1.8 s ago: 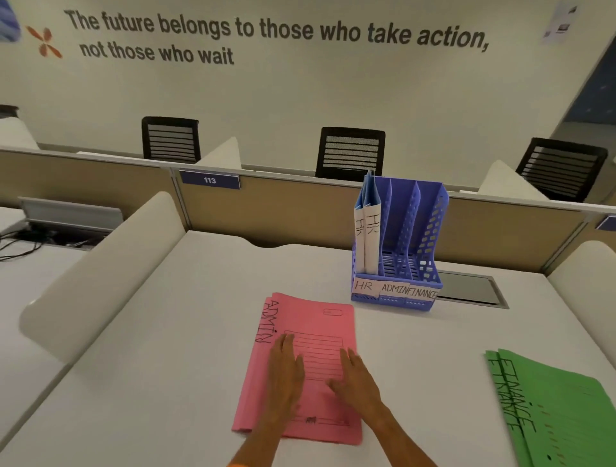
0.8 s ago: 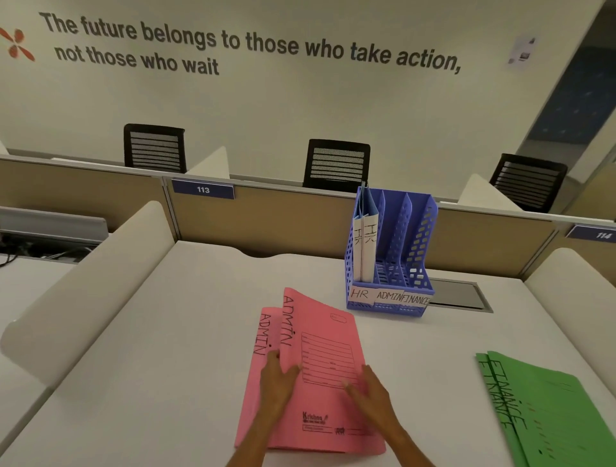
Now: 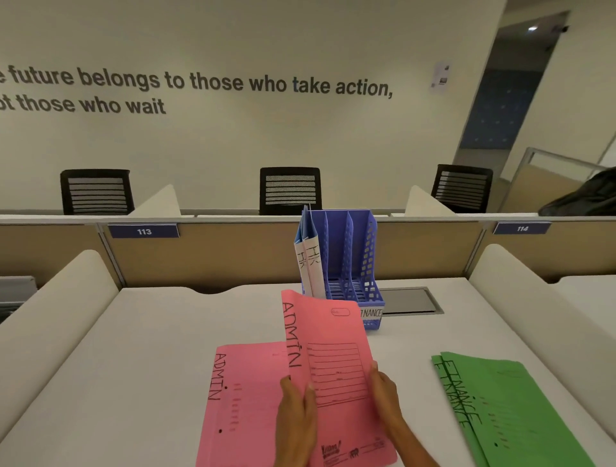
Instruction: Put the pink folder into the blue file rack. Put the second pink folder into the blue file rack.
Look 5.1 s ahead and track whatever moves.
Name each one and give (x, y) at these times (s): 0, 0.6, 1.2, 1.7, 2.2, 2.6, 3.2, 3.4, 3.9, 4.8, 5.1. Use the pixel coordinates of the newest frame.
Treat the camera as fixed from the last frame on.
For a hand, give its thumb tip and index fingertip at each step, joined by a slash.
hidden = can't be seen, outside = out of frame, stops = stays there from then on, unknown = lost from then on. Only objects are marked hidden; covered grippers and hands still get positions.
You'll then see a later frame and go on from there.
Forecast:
pink ADMIN folder: (334, 377) (350, 372) (351, 292) (345, 206) (342, 217) (334, 238) (334, 249) (335, 250) (333, 256) stops
light pink ADMIN folder: (244, 406) (244, 406) (244, 406) (244, 406) (244, 406) (244, 406) (244, 406) (244, 406) (244, 406) (269, 413) (276, 414)
left hand: (312, 382)/(308, 386) (329, 369)/(321, 368) (335, 292)/(336, 297) (348, 228)/(347, 226) (346, 245)/(339, 244) (339, 263)/(329, 259) (345, 280)/(333, 277) (345, 290)/(336, 287) (343, 347)/(333, 333) (216, 431)/(200, 425) (237, 416)/(224, 424)
right hand: (375, 363)/(362, 377) (384, 355)/(369, 367) (368, 319)/(371, 305) (357, 318)/(367, 292) (355, 320)/(366, 294) (355, 320)/(366, 294) (353, 319)/(365, 294) (353, 321)/(364, 294) (351, 350)/(366, 319) (309, 426)/(326, 408) (304, 432)/(322, 416)

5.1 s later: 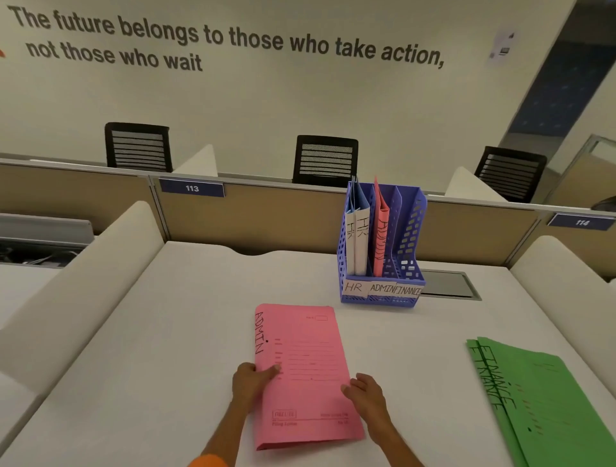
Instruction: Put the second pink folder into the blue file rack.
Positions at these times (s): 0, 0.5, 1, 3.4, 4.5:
light pink ADMIN folder: (304, 373) (315, 362) (363, 349) (437, 206) (392, 218)
left hand: (280, 369)/(266, 374) (296, 350)/(285, 348) (355, 345)/(348, 343) (393, 291)/(382, 269) (371, 328)/(367, 295)
right hand: (342, 392)/(357, 379) (347, 378)/(361, 374) (392, 353)/(382, 367) (420, 245)/(439, 242) (382, 250)/(395, 249)

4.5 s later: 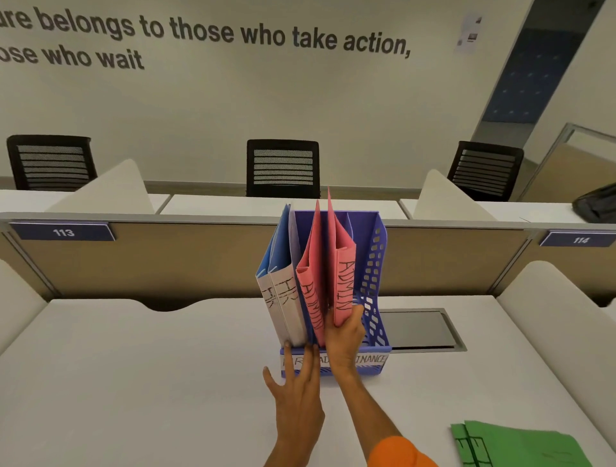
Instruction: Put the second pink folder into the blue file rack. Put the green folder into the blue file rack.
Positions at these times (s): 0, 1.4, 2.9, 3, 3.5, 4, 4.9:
light pink ADMIN folder: (340, 262) (331, 283) stops
green FINANCE folder: (525, 447) (525, 447) outside outside outside (530, 405) (447, 314)
left hand: (316, 431)/(312, 373) outside/(349, 418) outside outside outside outside outside/(473, 440)
right hand: (328, 309)/(346, 307) (390, 428)/(412, 397) outside outside outside outside (455, 414)/(458, 416)

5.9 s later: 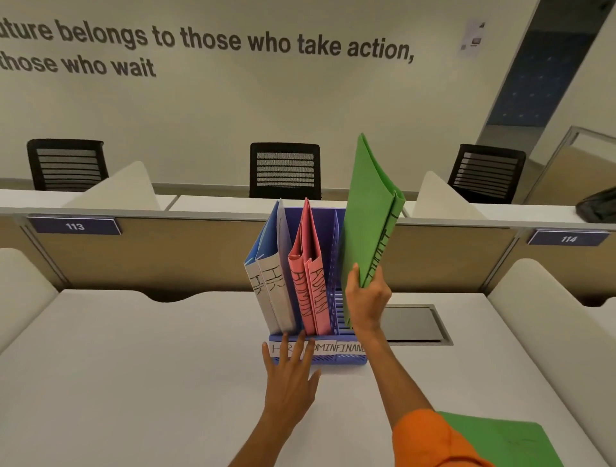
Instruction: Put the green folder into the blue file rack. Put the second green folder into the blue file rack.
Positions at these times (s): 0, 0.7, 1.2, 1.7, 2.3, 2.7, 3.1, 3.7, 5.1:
green FINANCE folder: (369, 223) (345, 263) (345, 272) stops
green FINANCE folder: (505, 443) (505, 443) (505, 443) (505, 443) (505, 443) outside outside (498, 448) (394, 266)
left hand: (323, 393)/(312, 354) (328, 393)/(313, 352) (331, 374)/(311, 356) (369, 412)/(347, 392) outside outside outside outside (364, 397)/(336, 349)
right hand: (354, 266)/(359, 264) (335, 306)/(343, 305) (337, 325)/(355, 311) (390, 409)/(412, 391) outside outside outside outside (401, 329)/(404, 331)

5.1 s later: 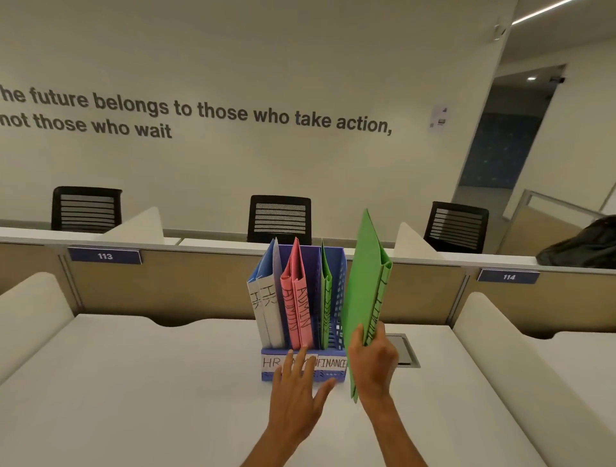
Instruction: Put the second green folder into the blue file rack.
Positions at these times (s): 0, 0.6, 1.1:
green FINANCE folder: (366, 294) (350, 260) (339, 286)
left hand: (332, 378)/(314, 349) (306, 401)/(295, 362) (308, 403)/(296, 361)
right hand: (359, 325)/(362, 328) (343, 285)/(345, 285) (330, 306)/(335, 307)

